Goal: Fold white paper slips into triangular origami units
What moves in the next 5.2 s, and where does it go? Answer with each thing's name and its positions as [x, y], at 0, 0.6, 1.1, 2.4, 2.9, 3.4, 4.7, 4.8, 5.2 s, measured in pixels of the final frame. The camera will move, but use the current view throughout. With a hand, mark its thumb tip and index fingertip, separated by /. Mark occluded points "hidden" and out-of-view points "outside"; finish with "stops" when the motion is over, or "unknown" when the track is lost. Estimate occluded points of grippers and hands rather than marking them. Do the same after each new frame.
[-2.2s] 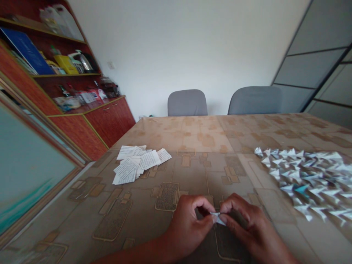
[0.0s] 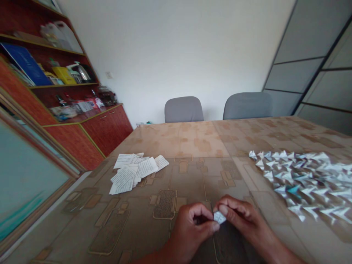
left hand: [219, 225]/[214, 226] [217, 218]/[216, 223] [216, 213]/[214, 222] [210, 209]/[210, 215] [207, 213]/[212, 215] [215, 221]/[216, 213] [217, 225]/[218, 212] [217, 224]/[218, 212] [218, 221]/[217, 211]
right hand: [220, 207]/[218, 217] [222, 215]/[220, 220] [222, 216]/[220, 224] [220, 217]/[219, 224] [221, 214]/[224, 226] [219, 212]/[224, 226] [218, 210]/[223, 226] [219, 210]/[226, 227] [221, 208]/[230, 227]

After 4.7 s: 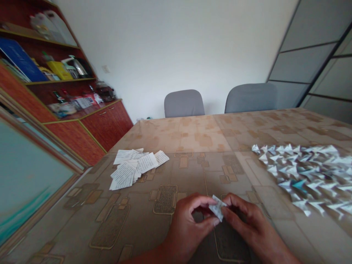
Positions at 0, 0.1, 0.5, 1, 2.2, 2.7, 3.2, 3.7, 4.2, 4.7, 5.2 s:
folded white printed paper slip: [217, 208] [217, 208] [217, 208] [217, 208] [215, 208] [217, 212] [216, 214] [218, 219] stops
left hand: [218, 220]/[220, 208] [219, 219]/[219, 208] [220, 217]/[219, 207] [221, 219]/[219, 208] [211, 210]/[213, 210] [211, 210]/[213, 214] [218, 223]/[219, 204] [227, 232]/[223, 214] [223, 229]/[221, 213] [221, 228]/[217, 211] [214, 227]/[218, 224]
right hand: [219, 206]/[224, 221] [221, 205]/[228, 222] [223, 205]/[232, 223] [222, 205]/[232, 225] [221, 217]/[212, 207] [223, 217]/[217, 212] [224, 214]/[216, 213] [221, 220]/[215, 212] [225, 218]/[219, 218] [228, 223]/[220, 224] [226, 225]/[217, 222]

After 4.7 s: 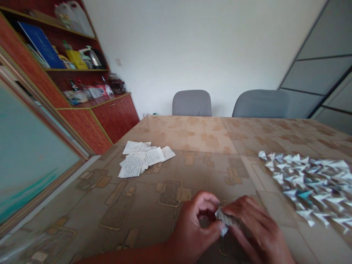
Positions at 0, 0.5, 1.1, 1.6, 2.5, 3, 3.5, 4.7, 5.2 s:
folded white printed paper slip: [224, 219] [222, 218] [222, 219] [223, 224] [220, 222] [221, 226] [224, 224] [220, 225] [221, 221]
left hand: [224, 225]/[222, 209] [218, 223]/[222, 221] [221, 220]/[220, 216] [223, 219]/[222, 219] [222, 210]/[218, 215] [225, 217]/[221, 223] [227, 226]/[225, 223] [219, 222]/[222, 223] [221, 220]/[216, 211]
right hand: [232, 221]/[225, 220] [231, 222]/[222, 218] [228, 220]/[224, 220] [230, 220]/[227, 227] [226, 215]/[224, 218] [223, 214]/[225, 220] [224, 211]/[229, 222] [226, 218]/[227, 229] [225, 216]/[222, 220]

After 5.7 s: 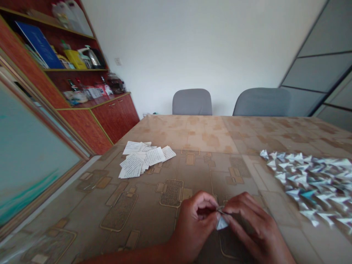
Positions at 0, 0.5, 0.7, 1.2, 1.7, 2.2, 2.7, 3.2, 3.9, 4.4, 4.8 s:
folded white printed paper slip: [221, 219] [224, 221] [223, 221] [222, 218] [223, 218] [222, 214] [224, 213] [228, 222] [227, 212] [233, 215] [224, 203]
left hand: [220, 216]/[219, 213] [226, 223]/[223, 218] [223, 221]/[220, 217] [223, 219]/[216, 213] [223, 218]/[217, 211] [223, 208]/[221, 218] [225, 217]/[220, 219] [228, 223]/[223, 225] [220, 216]/[220, 222] [224, 210]/[225, 210] [224, 208]/[216, 211]
right hand: [227, 216]/[226, 220] [227, 213]/[230, 224] [229, 215]/[230, 225] [227, 216]/[227, 220] [225, 213]/[227, 220] [224, 210]/[225, 215] [226, 211]/[228, 219] [229, 208]/[231, 217] [231, 210]/[231, 214] [236, 210]/[238, 217] [235, 202]/[230, 199]

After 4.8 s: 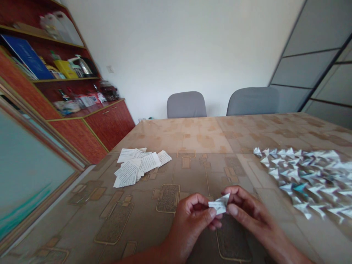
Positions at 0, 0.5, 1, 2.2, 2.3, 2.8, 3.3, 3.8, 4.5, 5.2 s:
folded white printed paper slip: [219, 205] [223, 211] [220, 214] [216, 207] [217, 209] [214, 210] [216, 210] [217, 210] [214, 212] [215, 213]
left hand: [219, 209]/[212, 213] [219, 208]/[219, 213] [222, 213]/[215, 221] [218, 207]/[211, 208] [217, 207]/[212, 210] [213, 206]/[207, 206] [213, 207]/[217, 209] [214, 212]/[217, 209] [213, 200]/[214, 211] [220, 217]/[216, 207]
right hand: [229, 202]/[225, 200] [226, 204]/[226, 213] [220, 210]/[221, 215] [223, 215]/[222, 213] [223, 217]/[220, 215] [225, 217]/[218, 222] [224, 214]/[220, 217] [223, 211]/[221, 217] [224, 214]/[218, 218] [223, 212]/[223, 219]

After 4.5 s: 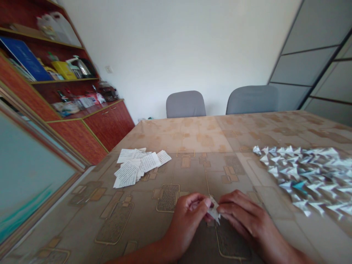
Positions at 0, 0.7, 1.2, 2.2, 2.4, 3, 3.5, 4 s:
folded white printed paper slip: [214, 210] [215, 212] [216, 211] [218, 218] [218, 218] [219, 219] [221, 220] [223, 222]
left hand: [213, 199]/[214, 210] [220, 216]/[216, 206] [212, 212]/[215, 209] [215, 208]/[215, 196] [215, 208]/[216, 198] [216, 207]/[218, 198] [220, 219]/[217, 204] [230, 238]/[220, 206]
right hand: [224, 213]/[218, 216] [223, 211]/[223, 218] [226, 218]/[220, 215] [229, 219]/[220, 221] [226, 219]/[217, 215] [227, 221]/[217, 217] [227, 217]/[221, 217] [227, 220]/[221, 220]

